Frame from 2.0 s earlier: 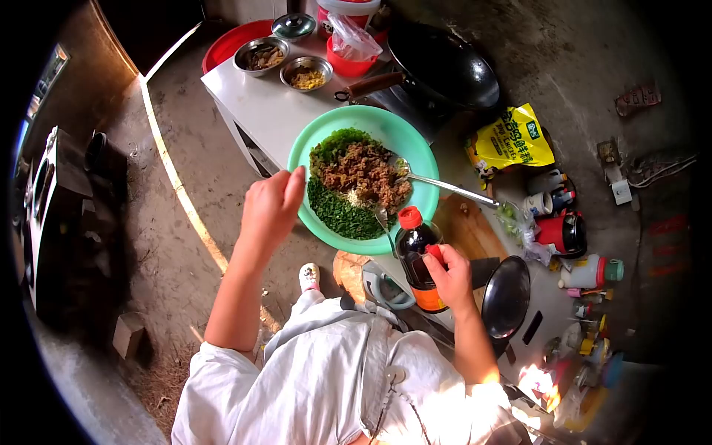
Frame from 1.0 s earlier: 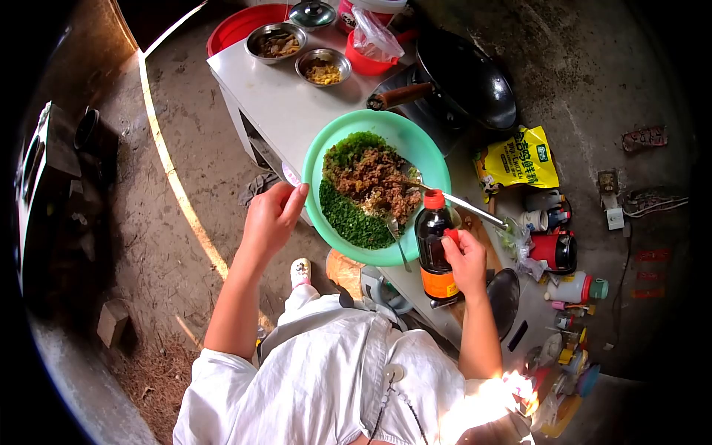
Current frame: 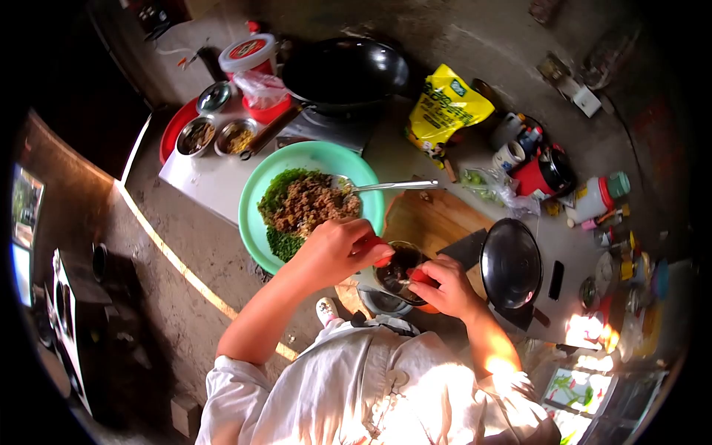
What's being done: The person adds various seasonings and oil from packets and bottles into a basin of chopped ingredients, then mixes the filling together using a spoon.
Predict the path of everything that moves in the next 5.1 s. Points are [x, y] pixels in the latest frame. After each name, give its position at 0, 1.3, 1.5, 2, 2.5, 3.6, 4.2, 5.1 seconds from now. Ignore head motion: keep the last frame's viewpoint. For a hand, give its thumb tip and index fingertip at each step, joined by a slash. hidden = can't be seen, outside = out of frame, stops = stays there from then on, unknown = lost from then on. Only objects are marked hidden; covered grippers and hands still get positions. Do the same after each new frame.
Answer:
dark sauce bottle with red cap and orange label: [403, 273] [518, 147] [495, 133] [487, 124] stops
small metal spoon: [342, 249] [342, 249] [342, 249] [342, 249] [342, 249] [294, 224] [310, 212] [321, 219]
left hand: [382, 254]/[371, 244] [495, 176]/[491, 146] [454, 205]/[445, 195] [429, 254]/[422, 261] [342, 291]/[341, 298] [247, 226]/[250, 237] [243, 217]/[249, 229] [242, 207]/[243, 220]
right hand: [412, 288]/[418, 278] [527, 148]/[522, 147] [492, 136]/[493, 134] [471, 140]/[468, 137] [419, 215]/[421, 212] [309, 227]/[307, 220] [325, 219]/[328, 217] [328, 223]/[332, 220]

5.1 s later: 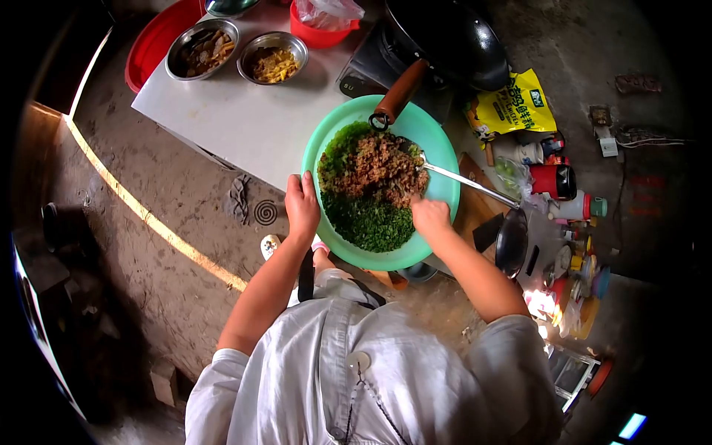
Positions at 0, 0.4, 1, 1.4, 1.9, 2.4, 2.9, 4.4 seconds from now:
small metal spoon: [409, 200] [402, 194] [387, 198] [388, 202] [413, 212] [412, 236] hidden [412, 237]
left hand: [307, 173]/[304, 189] [307, 172]/[306, 189] [309, 171]/[305, 187] [308, 171]/[308, 188] [308, 171]/[310, 185] [307, 188]/[315, 197] [302, 247]/[287, 238] [494, 260]/[485, 258]
right hand: [419, 207]/[418, 202] [413, 205]/[413, 204] [401, 210]/[402, 211] [402, 214]/[403, 216] [425, 228]/[422, 228] [419, 254]/[428, 242] [525, 241]/[526, 229] [512, 76]/[508, 76]

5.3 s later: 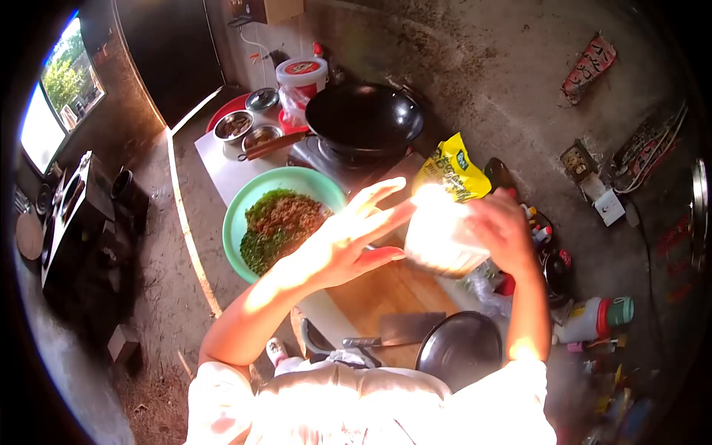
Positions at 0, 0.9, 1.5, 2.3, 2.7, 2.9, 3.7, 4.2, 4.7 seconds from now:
translucent white plastic oil jug: [445, 236] [214, 263] [203, 253] [200, 246] [207, 245] [213, 246] [250, 235] [267, 229] [266, 245]
small white jug cap: [429, 196] [200, 235] [198, 222] [194, 213] [208, 190] [208, 200] [213, 220] stops
left hand: [394, 254]/[416, 203] [203, 242]/[221, 225] [202, 236]/[214, 227] [199, 228]/[210, 221] [208, 175]/[216, 198] [204, 190]/[208, 208] [211, 210]/[219, 229] stops
right hand: [471, 221]/[474, 208] [230, 262]/[232, 252] [212, 249]/[215, 238] [208, 240]/[211, 229] [214, 238]/[217, 228] [218, 237]/[223, 231] [250, 209]/[259, 214] [266, 201]/[275, 204] [266, 220]/[276, 224]

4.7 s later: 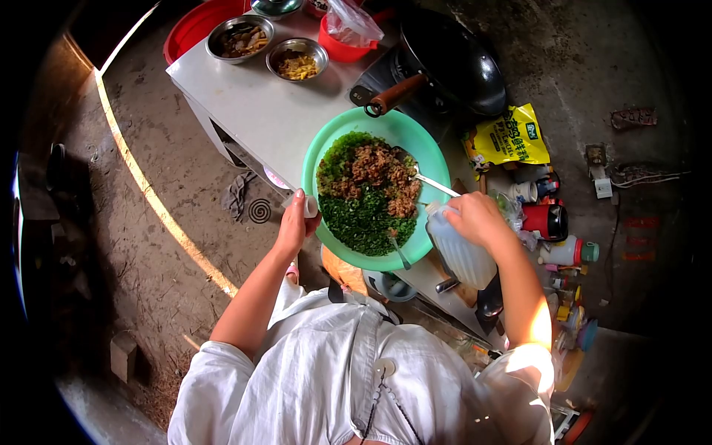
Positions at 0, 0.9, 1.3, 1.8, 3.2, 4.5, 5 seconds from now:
translucent white plastic oil jug: [461, 247] [454, 251] [459, 251] [453, 258] [487, 266] [549, 264] [555, 252]
small white jug cap: [309, 206] [309, 207] [342, 220] [418, 198] [476, 241] [546, 259] [552, 248]
left hand: [297, 190]/[315, 215] [298, 190]/[316, 216] [341, 205]/[343, 222] [410, 178]/[419, 199] [479, 251]/[479, 231] [543, 265]/[548, 252] [547, 257]/[557, 239]
right hand: [449, 215]/[455, 216] [449, 215]/[451, 208] [471, 223]/[471, 212] [466, 244]/[467, 233] [492, 263]/[493, 257] [551, 269]/[554, 265] [557, 255]/[559, 251]

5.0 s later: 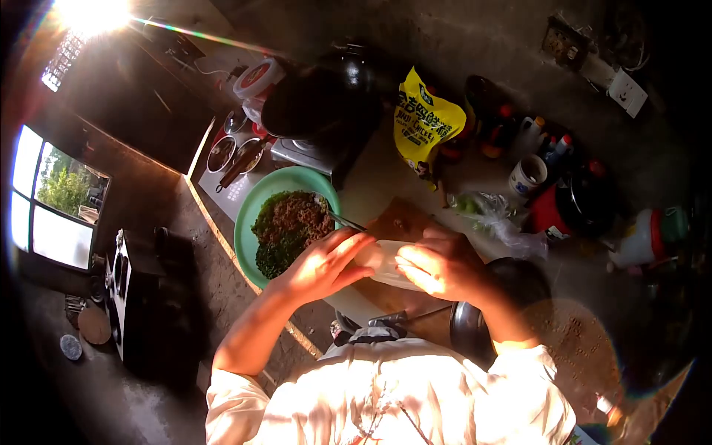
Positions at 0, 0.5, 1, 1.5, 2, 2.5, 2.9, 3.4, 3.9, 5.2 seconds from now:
translucent white plastic oil jug: [393, 264] [421, 244] [442, 235] [480, 220] [464, 51] [438, 80] [447, 90] hidden hidden hidden
small white jug cap: [366, 256] [395, 238] [418, 228] [461, 210] [452, 20] [421, 60] hidden hidden hidden hidden
small metal spoon: [296, 274] [296, 274] [296, 274] [296, 274] [296, 274] [296, 274] [296, 274] [296, 274] [300, 264] [272, 250]
left hand: [369, 274]/[372, 238] [393, 249]/[405, 229] [421, 246]/[426, 214] [451, 225]/[465, 199] [344, 233]/[352, 224] [304, 264]/[305, 257] [289, 266]/[287, 261] [245, 284]/[251, 281] [233, 247]/[234, 242] [237, 223]/[240, 232]
right hand: [404, 269]/[408, 260] [430, 249]/[436, 240] [448, 240]/[452, 232] [480, 219]/[485, 211] [475, 39]/[481, 34] [434, 64]/[439, 62] [439, 74]/[443, 71] [306, 282]/[305, 277] [291, 266]/[294, 262] [260, 256]/[263, 257]

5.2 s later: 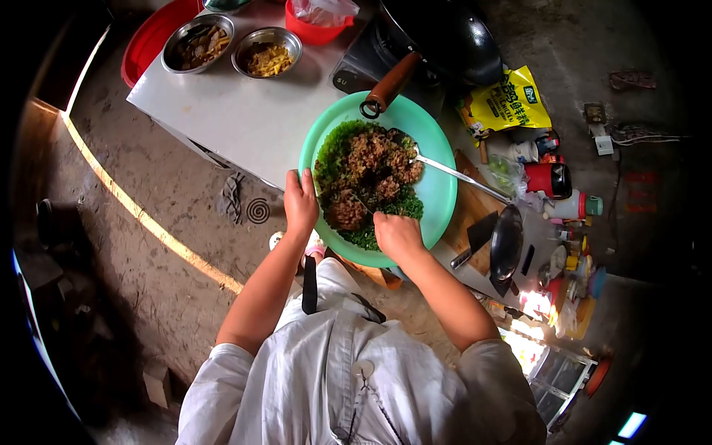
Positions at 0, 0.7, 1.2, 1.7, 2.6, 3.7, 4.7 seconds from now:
small metal spoon: [365, 208] [391, 195] [412, 188] [397, 204] [380, 204] [390, 210] [383, 200]
right hand: [384, 224]/[384, 223] [403, 206]/[406, 214] [423, 193]/[423, 198] [411, 211]/[413, 217] [398, 218]/[399, 222] [403, 224]/[403, 227] [399, 216]/[398, 216]

